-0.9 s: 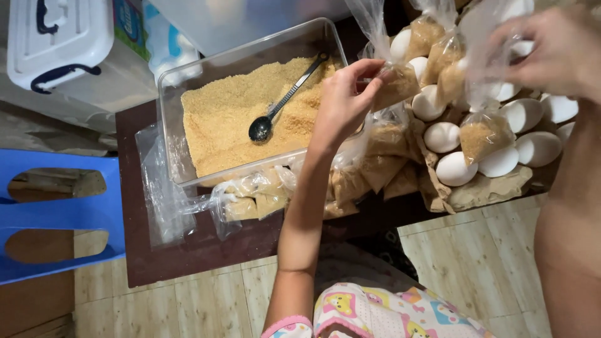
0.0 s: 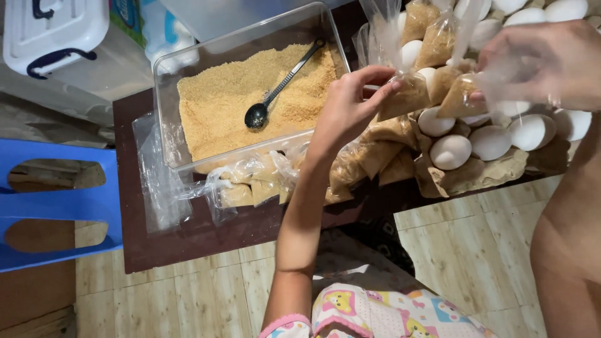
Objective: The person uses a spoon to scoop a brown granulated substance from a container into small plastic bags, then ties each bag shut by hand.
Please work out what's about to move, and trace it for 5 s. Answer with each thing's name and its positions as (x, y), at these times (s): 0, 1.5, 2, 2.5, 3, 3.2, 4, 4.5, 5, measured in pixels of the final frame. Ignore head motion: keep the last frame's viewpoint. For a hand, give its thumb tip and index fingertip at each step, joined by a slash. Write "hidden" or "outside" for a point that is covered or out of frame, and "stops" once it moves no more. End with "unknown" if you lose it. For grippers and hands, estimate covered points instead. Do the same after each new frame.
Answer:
small tied bag of brown sugar: (404, 96) (460, 109) (445, 78) (447, 87) (450, 96) (449, 98) (427, 92) stops
small tied bag of brown sugar: (463, 97) hidden hidden (481, 22) (483, 49) (475, 59) (458, 58) hidden hidden
small tied bag of brown sugar: hidden hidden hidden hidden hidden hidden (328, 172) (311, 171) (313, 181)
small tied bag of brown sugar: hidden hidden hidden hidden hidden hidden (365, 160) (343, 169) (337, 160)
left hand: (399, 88)/(399, 74) (448, 109)/(449, 93) (427, 54)/(423, 42) (434, 74)/(438, 54) (453, 92)/(441, 59) (444, 94)/(439, 77) (346, 143)/(342, 131) (304, 154)/(308, 160) (324, 161)/(320, 150)

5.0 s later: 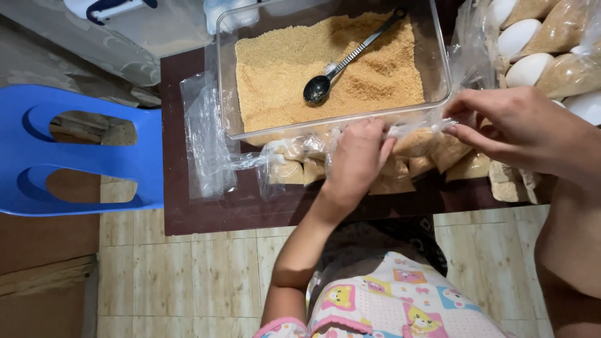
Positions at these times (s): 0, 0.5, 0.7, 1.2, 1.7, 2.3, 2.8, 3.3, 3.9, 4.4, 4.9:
small tied bag of brown sugar: (387, 161) (422, 134) (472, 114) (565, 80) (561, 112) (576, 105) stops
small tied bag of brown sugar: (415, 142) (471, 114) (561, 80) (594, 76) (594, 72) hidden hidden hidden hidden hidden hidden
small tied bag of brown sugar: hidden hidden hidden hidden hidden (444, 150) (416, 149) (438, 130) (454, 129) hidden hidden
small tied bag of brown sugar: hidden hidden hidden hidden hidden hidden hidden hidden (422, 152) (428, 147) (422, 138)
left hand: (397, 141)/(394, 128) (420, 120)/(419, 103) (457, 95)/(456, 75) (575, 52)/(559, 26) (588, 81)/(572, 59) (477, 101)/(484, 87) (395, 142)/(400, 134) (427, 131)/(419, 121) (445, 152)/(439, 118) (440, 156)/(440, 130) (443, 134)/(445, 108)
right hand: (451, 132)/(451, 125) (499, 99)/(508, 78) (564, 57)/(579, 54) outside outside (571, 67)/(588, 75) (425, 137)/(434, 125) (447, 125)/(453, 116) (466, 118)/(462, 96) unknown

